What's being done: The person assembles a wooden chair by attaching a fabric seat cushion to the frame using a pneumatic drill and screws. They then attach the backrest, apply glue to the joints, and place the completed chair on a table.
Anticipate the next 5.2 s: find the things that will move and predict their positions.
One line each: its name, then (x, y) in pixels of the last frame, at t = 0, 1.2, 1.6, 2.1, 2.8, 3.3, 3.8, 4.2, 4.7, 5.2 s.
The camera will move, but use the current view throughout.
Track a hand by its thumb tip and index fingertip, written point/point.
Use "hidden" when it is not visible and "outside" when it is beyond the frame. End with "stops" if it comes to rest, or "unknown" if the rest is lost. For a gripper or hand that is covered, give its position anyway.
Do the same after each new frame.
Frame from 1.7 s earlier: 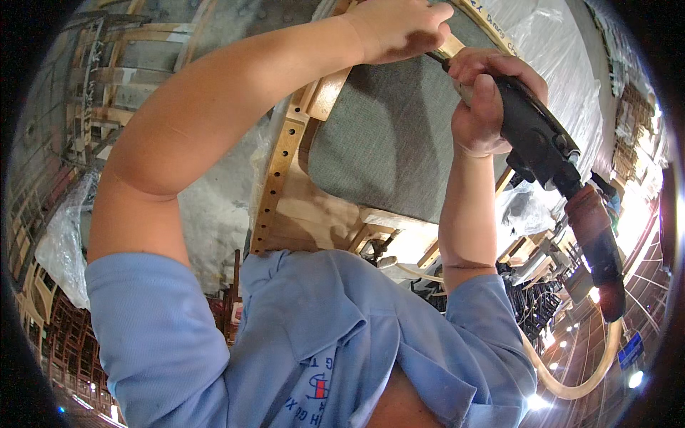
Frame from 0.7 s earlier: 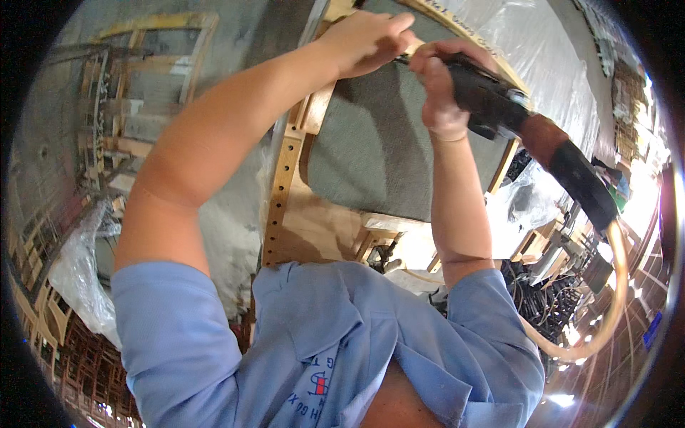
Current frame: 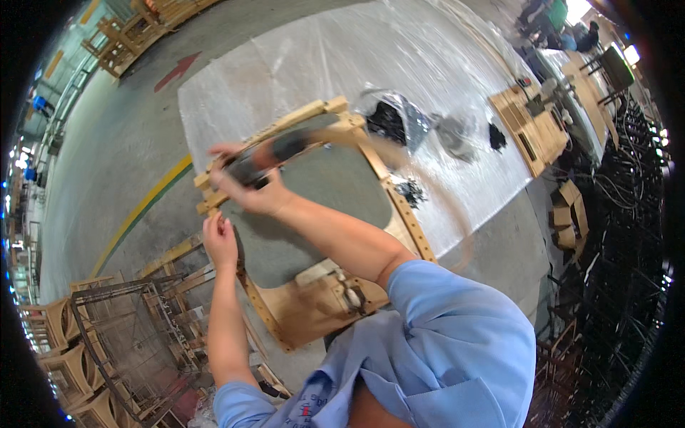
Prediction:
black pneumatic screwdriver with short bit: (257, 163) (451, 163) stops
grey-green fabric cushion: (316, 209) (316, 209) (301, 199) (302, 208) (374, 274) (569, 258) (563, 253) (564, 212) (544, 148) (537, 133)
left hand: (227, 222)/(221, 214) (356, 305)/(366, 303) (265, 277)/(265, 276) (247, 264)/(239, 270) (257, 403)/(235, 365) (517, 295)/(517, 265) (578, 222)/(567, 217) (578, 180)/(568, 177) (553, 153)/(548, 142) (560, 158)/(556, 148)
right hand: (216, 181)/(214, 153) (360, 263)/(350, 249) (376, 190)/(380, 193) (369, 199)/(367, 197) (477, 317)/(446, 279) (610, 328)/(604, 284) (582, 292)/(572, 281) (585, 246)/(576, 240) (566, 167)/(556, 174) (547, 152)/(539, 159)

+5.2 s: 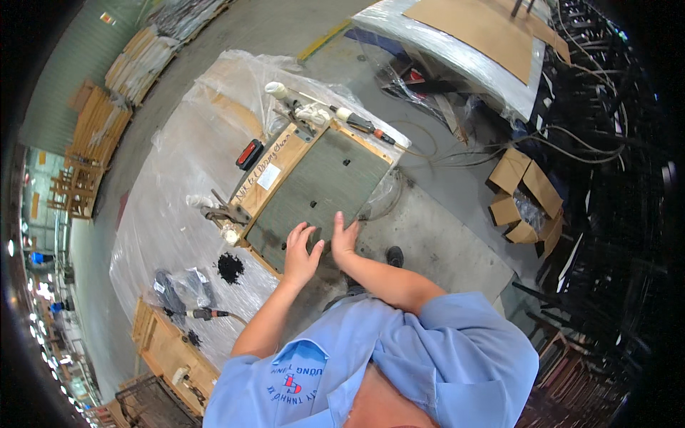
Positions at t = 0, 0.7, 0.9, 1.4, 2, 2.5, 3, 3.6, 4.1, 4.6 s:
brown wooden chair frame: hidden hidden hidden (545, 357) (545, 357) (545, 357) (540, 358) (539, 355) (528, 337) (491, 302)
left hand: (321, 245)/(313, 231) (314, 270)/(313, 261) (334, 279)/(334, 271) (411, 276)/(411, 270) (493, 293)/(491, 290) (530, 275)/(527, 274) (516, 346)/(510, 344) (507, 367)/(502, 365) (475, 377)/(470, 373) (473, 376)/(465, 360)
right hand: (342, 214)/(353, 216) (391, 200)/(391, 201) (393, 254)/(401, 257) (440, 322)/(435, 328) (482, 361)/(474, 363) (517, 368)/(511, 371) (550, 383)/(552, 386) (557, 363)/(556, 359) (548, 342)/(551, 338) (527, 317)/(524, 310)

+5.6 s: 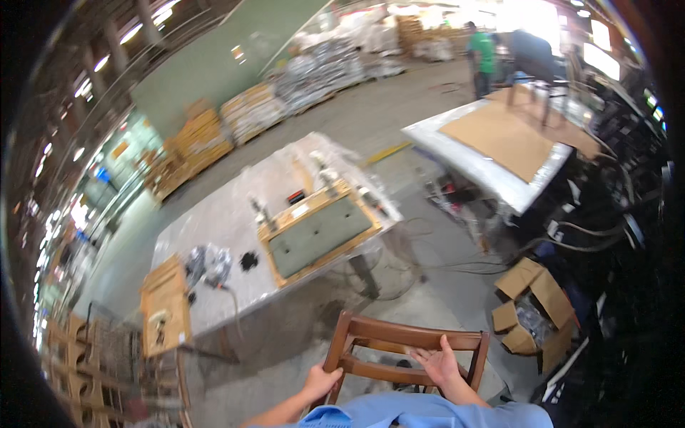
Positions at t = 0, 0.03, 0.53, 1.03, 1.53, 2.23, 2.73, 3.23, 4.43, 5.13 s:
brown wooden chair frame: (405, 369) (403, 368) (369, 335) (328, 263) (329, 252) (333, 257) (333, 260) (335, 262) stops
left hand: (342, 373)/(338, 370) (342, 369)/(338, 366) (313, 341)/(310, 347) (270, 279)/(277, 288) (270, 264)/(277, 276) (276, 269)/(283, 283) (280, 268)/(282, 287) (283, 255)/(291, 277) (285, 263)/(288, 278) (262, 273)/(257, 278)
right hand: (444, 338)/(421, 341) (443, 333)/(420, 339) (457, 321)/(441, 334) (395, 225)/(393, 243) (384, 216)/(381, 230) (389, 223)/(388, 239) (370, 223)/(380, 228) (358, 217)/(366, 226) (364, 222)/(376, 229) (368, 219)/(376, 228)

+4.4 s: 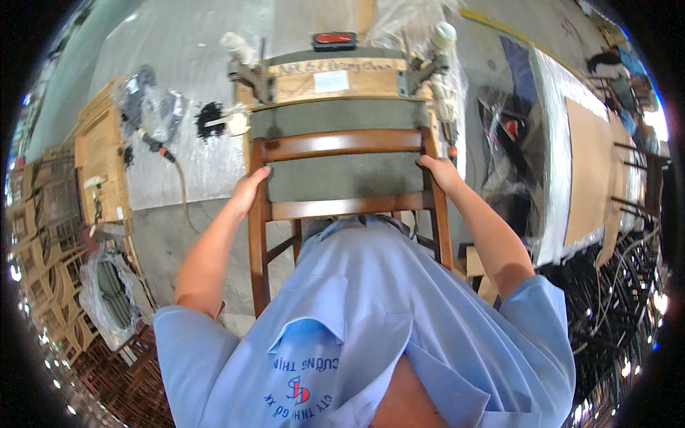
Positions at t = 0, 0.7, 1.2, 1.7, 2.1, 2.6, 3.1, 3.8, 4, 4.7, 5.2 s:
metal toggle clamp with white wrapped handle: (430, 68) (430, 68) (430, 68) (430, 68) (430, 68) (430, 68) (422, 61) (414, 77) (415, 75) hidden hidden
metal toggle clamp with white wrapped handle: (248, 77) (248, 77) (248, 77) (248, 77) (248, 77) (248, 77) (248, 77) (248, 77) (248, 77) (266, 83) (277, 89)
small bunch of black screws: hidden hidden (219, 140) (206, 146) (210, 150) hidden hidden (223, 177) (223, 171) (229, 180) (228, 185)
left hand: (268, 167)/(265, 171) (228, 132)/(218, 138) (216, 133)/(219, 137) (201, 140)/(205, 140) (201, 147)/(205, 142) (215, 143)/(213, 157) (204, 148)/(207, 156) (218, 167)/(219, 170) (219, 161)/(220, 165) (226, 170)/(228, 174) (223, 176)/(227, 180)
right hand: (420, 160)/(425, 168) (427, 158)/(426, 165) (424, 163)/(426, 171) (446, 133)/(459, 120) (447, 126)/(455, 122) (441, 135)/(450, 131) (416, 26)/(414, 18) (399, 17)/(401, 33) (402, 29)/(405, 35) (243, 23)/(268, 19) (251, 30)/(267, 32)

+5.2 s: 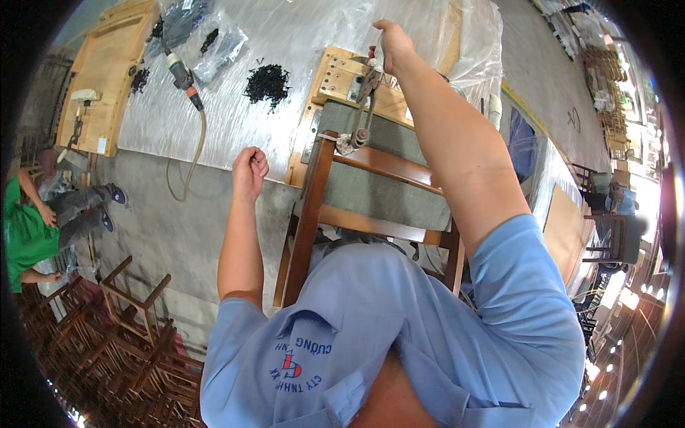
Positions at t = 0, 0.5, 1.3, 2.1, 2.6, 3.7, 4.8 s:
pneumatic screwdriver with long white shaft: (495, 116) (481, 148) (462, 186) (490, 327) (403, 352) (391, 322) (398, 295)
small bunch of black screws: (255, 159) (262, 150) (248, 149) (405, 228) (395, 224) (396, 226) (385, 227)
left hand: (253, 148)/(256, 154) (261, 140)/(267, 138) (244, 139)/(253, 133) (408, 227)/(407, 227) (398, 221)/(395, 222) (401, 219)/(398, 223) (388, 226)/(387, 221)
right hand: (372, 21)/(376, 30) (386, 28)/(403, 35) (455, 183)/(464, 188) (482, 342)/(478, 316) (397, 355)/(390, 351) (395, 327)/(375, 329) (400, 305)/(391, 297)

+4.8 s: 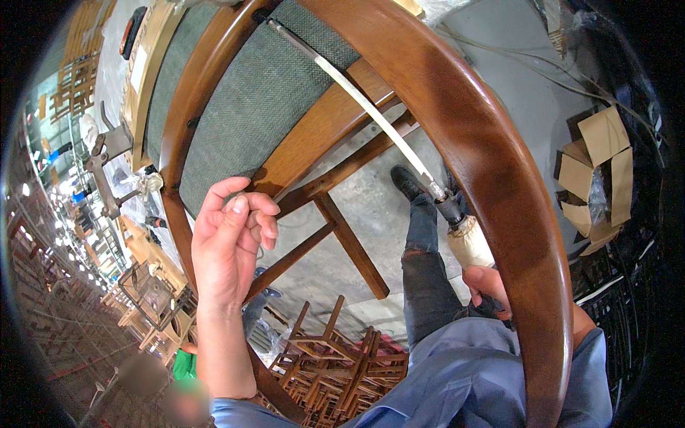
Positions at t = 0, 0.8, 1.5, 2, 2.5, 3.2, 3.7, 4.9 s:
pneumatic screwdriver with long white shaft: (471, 246) (476, 242) (465, 282) (460, 302) (466, 306) (383, 284) (377, 282) (400, 304)
small bunch of black screws: (242, 200) (253, 208) (223, 196) (219, 197) (232, 215) hidden hidden (192, 200)
left hand: (234, 200)/(247, 181) (248, 208)/(254, 198) (212, 197)/(229, 188) (208, 192)/(226, 194) (223, 205)/(237, 214) (273, 194)/(279, 198) (265, 197)/(271, 194) (177, 179)/(193, 185)
right hand: (473, 278)/(460, 254) (466, 253)/(449, 236) (462, 312)/(457, 278) (458, 331)/(451, 300) (466, 334)/(455, 307) (376, 310)/(372, 287) (370, 306)/(363, 279) (398, 329)/(394, 306)

